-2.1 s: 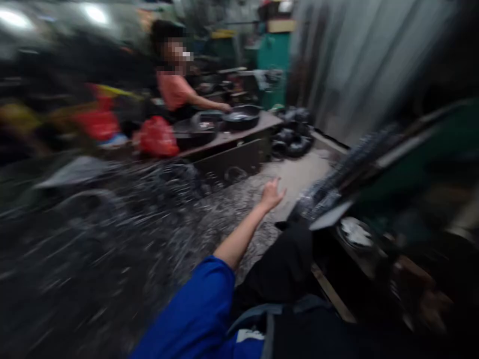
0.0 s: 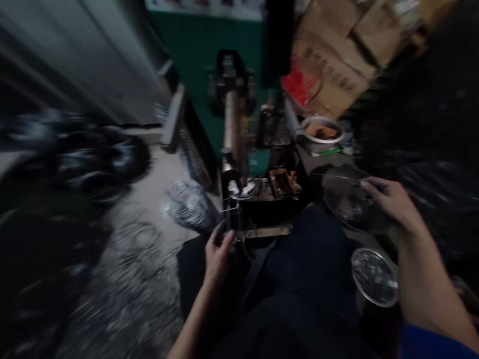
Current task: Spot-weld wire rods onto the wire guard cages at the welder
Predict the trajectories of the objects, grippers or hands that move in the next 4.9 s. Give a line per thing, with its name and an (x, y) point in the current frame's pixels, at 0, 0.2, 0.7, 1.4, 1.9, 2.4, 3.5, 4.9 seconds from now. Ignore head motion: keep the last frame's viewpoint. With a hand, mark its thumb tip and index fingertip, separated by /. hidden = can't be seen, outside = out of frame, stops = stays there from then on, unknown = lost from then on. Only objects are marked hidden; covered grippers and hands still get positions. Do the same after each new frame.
round wire guard cage: (229, 220) (224, 220) (221, 217) (228, 209) (227, 203) (226, 194) (225, 202) (222, 218)
U-shaped wire rod: (346, 183) (281, 206) (256, 214) (254, 203) (255, 198) (256, 195) (250, 192) hidden
right hand: (357, 184)/(353, 184) (308, 193)/(307, 199) (271, 203)/(286, 210) (268, 195)/(282, 200) (267, 190)/(282, 195) (268, 185)/(282, 190) (335, 204)/(339, 208) (265, 195)/(279, 201)

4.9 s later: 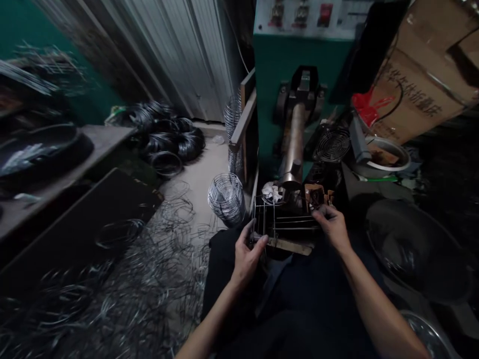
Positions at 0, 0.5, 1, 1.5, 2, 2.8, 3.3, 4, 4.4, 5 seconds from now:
round wire guard cage: (264, 221) (269, 215) (272, 211) (273, 211) (259, 257) (269, 221) (271, 214) (273, 208) (273, 213) (273, 206)
U-shaped wire rod: (294, 228) (298, 223) (300, 217) (299, 214) hidden hidden hidden hidden hidden hidden
left hand: (265, 237)/(255, 221) (272, 231)/(260, 216) (276, 224)/(264, 211) (278, 221)/(266, 208) (261, 272)/(257, 242) (275, 232)/(265, 219) (276, 221)/(265, 210) (279, 216)/(269, 205) (278, 217)/(268, 208) (278, 209)/(269, 201)
right hand: (313, 212)/(325, 222) (310, 207)/(325, 218) (312, 202)/(327, 212) (316, 200)/(326, 210) (316, 263)/(309, 252) (322, 213)/(331, 222) (316, 206)/(325, 214) (317, 201)/(327, 209) (321, 204)/(326, 208) (309, 202)/(316, 210)

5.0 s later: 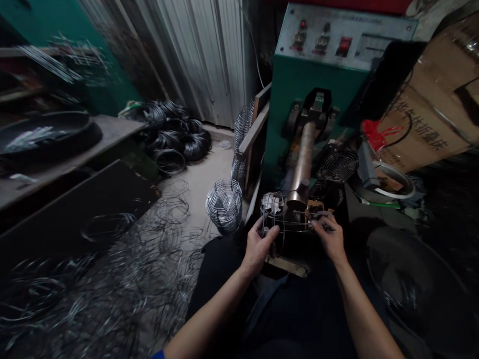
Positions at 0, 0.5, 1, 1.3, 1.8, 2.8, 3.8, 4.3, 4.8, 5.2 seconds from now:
round wire guard cage: (273, 221) (274, 221) (283, 323) (294, 340) (286, 327) (289, 336) (294, 338) (304, 299) (279, 256) (260, 245)
left hand: (279, 226)/(269, 215) (280, 220)/(273, 211) (264, 310)/(262, 306) (283, 270)/(283, 261) (278, 238)/(282, 235) (268, 225)/(272, 227) (271, 225)/(273, 229) (268, 278)/(276, 269) (277, 275)/(264, 259) (270, 274)/(255, 259)
right hand: (312, 222)/(318, 231) (313, 217)/(318, 227) (329, 262)/(324, 266) (302, 270)/(300, 264) (308, 246)/(302, 236) (302, 230)/(296, 222) (303, 228)/(296, 224) (350, 259)/(340, 246) outside outside

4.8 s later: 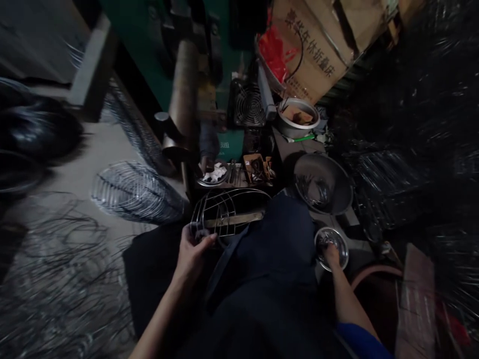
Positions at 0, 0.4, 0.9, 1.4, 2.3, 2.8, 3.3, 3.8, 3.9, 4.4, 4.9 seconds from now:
round wire guard cage: (213, 217) (187, 217) (178, 218) (167, 212) (153, 198) (156, 214) (205, 272) (234, 252) (229, 239) (181, 226) (167, 210)
small metal wire piece: hidden hidden (226, 196) (208, 187) (209, 181) (202, 188) hidden hidden hidden hidden hidden
small metal wire piece: hidden hidden hidden hidden hidden hidden hidden hidden (332, 235) (225, 210) (211, 190)
left hand: (214, 234)/(200, 227) (207, 236)/(186, 233) (199, 239)/(175, 232) (193, 230)/(168, 225) (182, 220)/(155, 215) (176, 236)/(147, 220) (198, 312)/(192, 272) (223, 293)/(222, 279) (217, 279)/(217, 267) (184, 234)/(181, 222) (167, 214)/(165, 204)
right hand: (321, 237)/(326, 247) (333, 240)/(339, 244) (231, 198)/(223, 200) (215, 194)/(204, 194) (210, 179)/(209, 179) (282, 179)/(281, 181) (323, 248)/(324, 251) (331, 247)/(335, 249) (330, 232)/(336, 234) (228, 214)/(223, 213) (220, 196)/(208, 196)

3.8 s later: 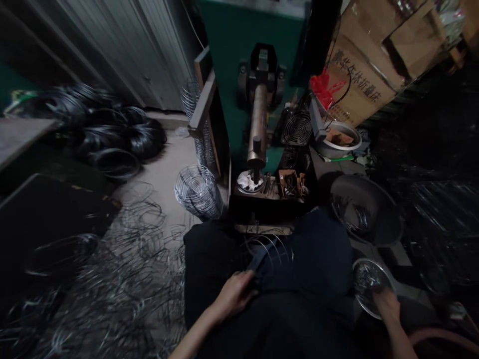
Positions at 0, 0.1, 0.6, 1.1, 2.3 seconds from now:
round wire guard cage: (269, 254) (268, 241) (235, 218) (229, 203) (221, 194)
small metal wire piece: hidden (374, 267) (272, 212) (262, 193) (266, 183)
left hand: (258, 290)/(257, 277) (255, 273)/(254, 263) (240, 225)/(234, 216) (231, 206)/(225, 199) (223, 195)/(220, 191)
right hand: (371, 281)/(377, 286) (371, 262)/(379, 267) (274, 215)/(269, 214) (269, 199)/(260, 198) (268, 184)/(266, 184)

